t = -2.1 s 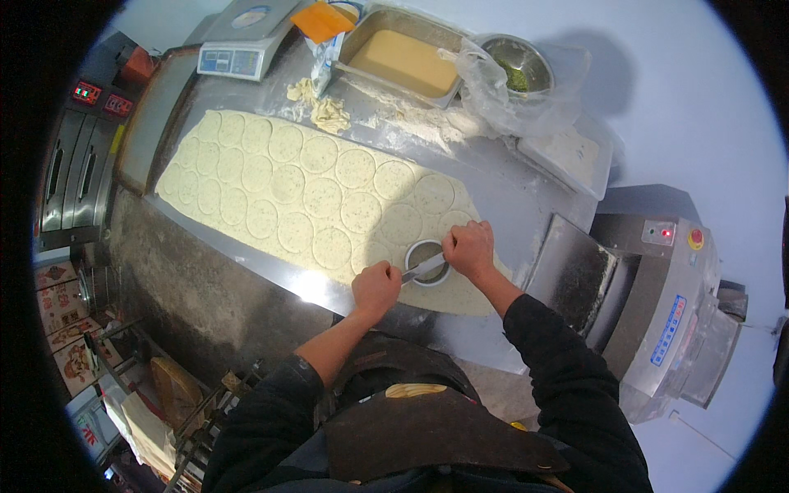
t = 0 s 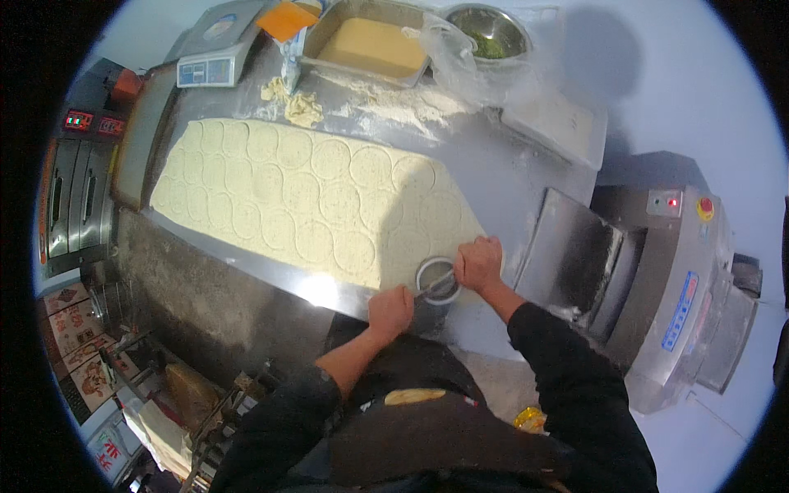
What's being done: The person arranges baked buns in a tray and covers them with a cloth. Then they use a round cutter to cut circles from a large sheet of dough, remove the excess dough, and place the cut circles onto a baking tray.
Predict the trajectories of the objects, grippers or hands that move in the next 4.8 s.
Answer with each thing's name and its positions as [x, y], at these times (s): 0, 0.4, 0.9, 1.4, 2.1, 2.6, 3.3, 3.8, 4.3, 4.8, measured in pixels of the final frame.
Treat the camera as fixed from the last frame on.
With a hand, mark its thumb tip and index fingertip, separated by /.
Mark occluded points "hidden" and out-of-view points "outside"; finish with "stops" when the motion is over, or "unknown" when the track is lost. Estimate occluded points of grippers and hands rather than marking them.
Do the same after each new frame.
round metal dough cutter with handles: [438, 280] [456, 309] [475, 260] [475, 247] [475, 247] [492, 292] [496, 271] [530, 168] stops
excess dough from the rolled sheet: [318, 201] [318, 201] [318, 201] [318, 201] [318, 201] [318, 201] [318, 201] [318, 201] [306, 191] [261, 180]
left hand: [407, 290]/[402, 297] [431, 308]/[422, 313] [452, 267]/[439, 277] [447, 261]/[436, 273] [447, 264]/[437, 272] [468, 306]/[457, 315] [470, 291]/[458, 286] [332, 268]/[305, 260] [165, 208]/[166, 216] [172, 189]/[169, 193]
right hand: [456, 253]/[465, 258] [478, 266]/[486, 271] [488, 216]/[494, 222] [477, 206]/[482, 211] [476, 208]/[484, 214] [489, 246]/[500, 250] [520, 259]/[521, 252] [546, 196]/[548, 183] [540, 241]/[554, 240] [277, 194]/[275, 163]

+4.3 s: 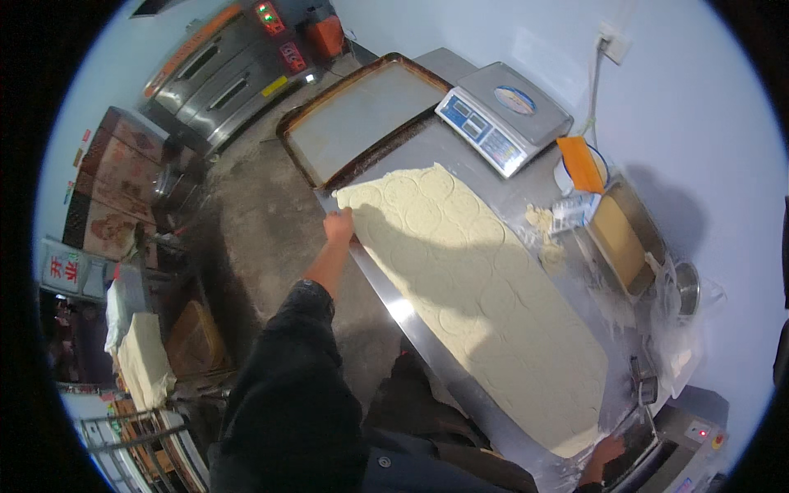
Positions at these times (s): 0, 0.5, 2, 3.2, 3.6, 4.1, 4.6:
excess dough from the rolled sheet: [475, 296] [465, 271] [531, 345] [627, 445] [642, 457] [606, 435] [623, 440]
left hand: [349, 210]/[341, 214] [395, 220]/[390, 220] [488, 337]/[497, 329] [596, 473]/[600, 464] [549, 453]/[569, 431] [583, 350]/[586, 330] [606, 360]/[603, 352]
right hand: [612, 433]/[620, 436] [498, 314]/[514, 289] [575, 380]/[571, 374] unknown

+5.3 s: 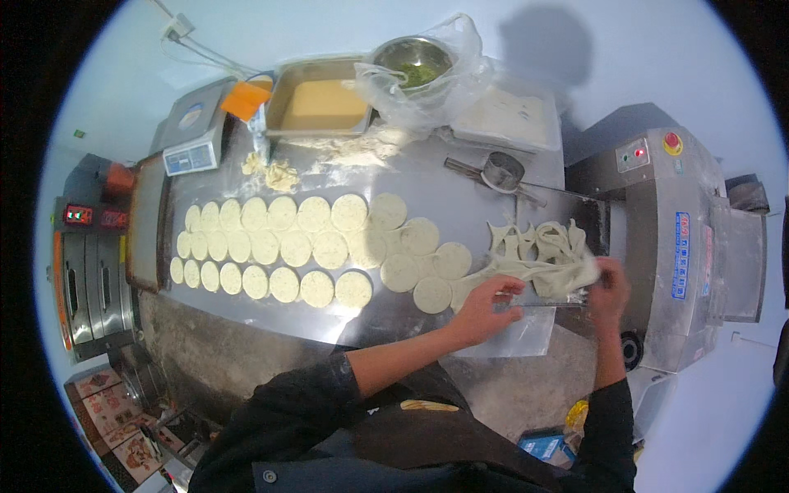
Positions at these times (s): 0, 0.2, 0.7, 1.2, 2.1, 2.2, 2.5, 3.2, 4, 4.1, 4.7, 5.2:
excess dough from the rolled sheet: [540, 259] [549, 261] [536, 255] [536, 255] [536, 255] [536, 255] [536, 255] [536, 255] [553, 254] [556, 257] [550, 254] [569, 257]
left hand: [519, 305]/[520, 289] [463, 305]/[464, 295] [200, 238]/[197, 240] [208, 230]/[206, 232] [264, 239]/[255, 222] [274, 235]/[265, 218] [291, 237]/[289, 227] [353, 277]/[341, 252] [432, 270]/[428, 249] [440, 270]/[440, 253] [490, 253]/[484, 254] [578, 248]/[581, 238]
right hand: [591, 272]/[596, 264] [637, 265]/[642, 259] [381, 233]/[382, 226] [215, 235]/[214, 227] [230, 234]/[232, 229] [229, 235]/[229, 231] [290, 247]/[285, 234] [473, 283]/[472, 274] [702, 268]/[708, 261] [645, 260]/[659, 251] [464, 316]/[468, 300] [601, 272]/[590, 268]

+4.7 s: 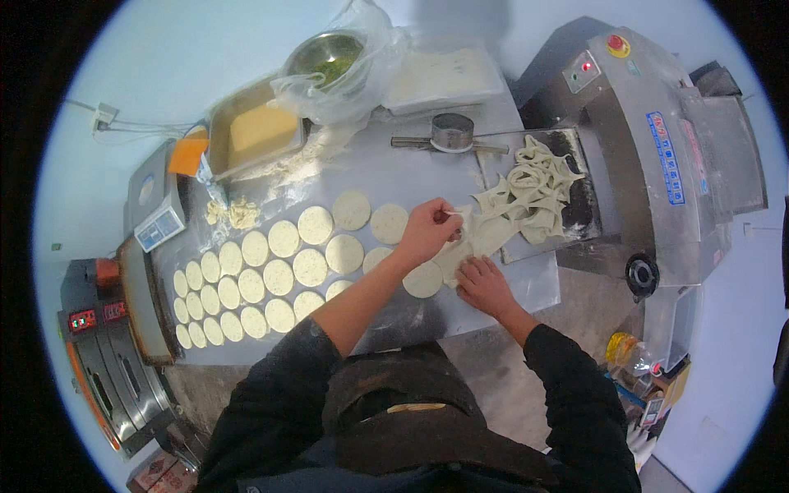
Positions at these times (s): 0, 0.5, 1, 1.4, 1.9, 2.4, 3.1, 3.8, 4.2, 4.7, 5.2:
excess dough from the rolled sheet: [524, 197] [545, 194] [528, 188] stops
pale dough circle: [194, 275] [194, 275] [194, 275] [194, 275] [203, 278] [149, 216] [145, 193] [159, 184] [150, 190] stops
pale dough circle: [181, 311] [181, 311] [181, 311] [181, 311] [194, 307] [197, 311] [175, 299] [148, 248] [147, 202] [136, 205] [136, 205]
left hand: [459, 218]/[454, 221] [546, 181]/[546, 170] [284, 353]/[283, 348] [195, 319]/[186, 316] [203, 306]/[195, 298] [202, 309]/[200, 303] [173, 296]/[179, 289] [144, 249]/[152, 240] [146, 200]/[144, 192] [143, 276]/[145, 272] [216, 333]/[220, 327]
right hand: [461, 289]/[460, 272] [584, 198]/[572, 198] [411, 284]/[408, 273] [224, 268]/[222, 260] [214, 277]/[210, 262] [151, 203]/[158, 198] [177, 297]/[184, 291] [160, 175]/[173, 157] [161, 207]/[163, 192] [245, 263]/[241, 241] [297, 248]/[297, 229]

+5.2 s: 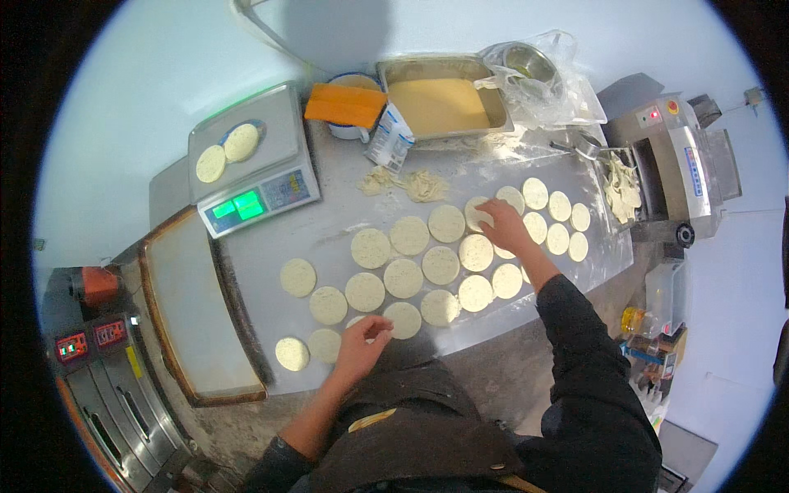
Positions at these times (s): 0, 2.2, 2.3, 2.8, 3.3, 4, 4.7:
pale dough circle: [242, 142] [242, 142] [242, 142] [257, 142] [226, 161] [193, 190] [202, 378]
pale dough circle: [211, 163] [211, 163] [211, 163] [211, 163] [211, 171] [212, 183] [202, 383]
pale dough circle: [480, 214] [330, 286] [302, 292] [276, 330] [263, 340] [255, 396] [249, 428]
pale dough circle: [476, 253] [334, 281] [306, 287] [285, 326] [272, 337] [258, 392] [255, 423]
left hand: [386, 333]/[388, 325] [325, 278]/[335, 267] [296, 289]/[304, 277] [275, 329]/[281, 313] [264, 339]/[267, 322] [250, 396]/[254, 382] [248, 426]/[252, 414]
right hand: [481, 226]/[478, 208] [349, 190]/[352, 176] [288, 139]/[299, 120] [270, 140]/[287, 121] [239, 156]/[245, 138] [206, 171]/[209, 172] [206, 376]/[201, 366]

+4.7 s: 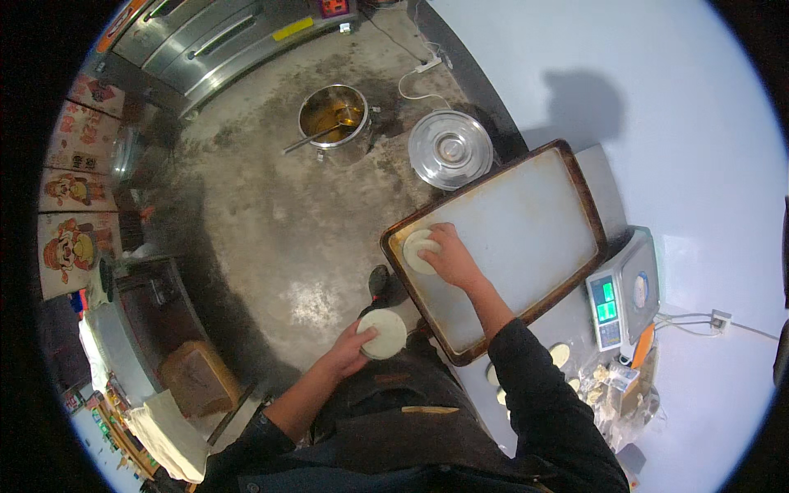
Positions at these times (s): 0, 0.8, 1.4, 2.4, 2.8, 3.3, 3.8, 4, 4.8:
pale dough circle: [423, 250] [443, 287] stops
pale dough circle: [381, 335] [479, 314] [639, 291] [642, 281] stops
pale dough circle: [382, 333] [482, 312] [639, 297] [643, 302] stops
pale dough circle: [560, 471] [560, 471] [560, 471] [560, 471] [560, 471] [549, 466] [557, 468] [562, 463] [576, 451]
left hand: [377, 327]/[383, 317] [468, 288]/[480, 291] [645, 284]/[640, 283] [556, 388]/[550, 390] [578, 407]/[570, 400] [562, 440]/[555, 435] [553, 452]/[549, 446] [561, 454]/[557, 451] [574, 434]/[572, 435]
right hand: [422, 250]/[430, 238] [495, 312]/[500, 293] [640, 300]/[639, 296] [543, 409]/[553, 396] [576, 436]/[585, 419] [546, 459]/[543, 465] [551, 465]/[550, 462] [556, 462]/[556, 462] [574, 454]/[574, 446]

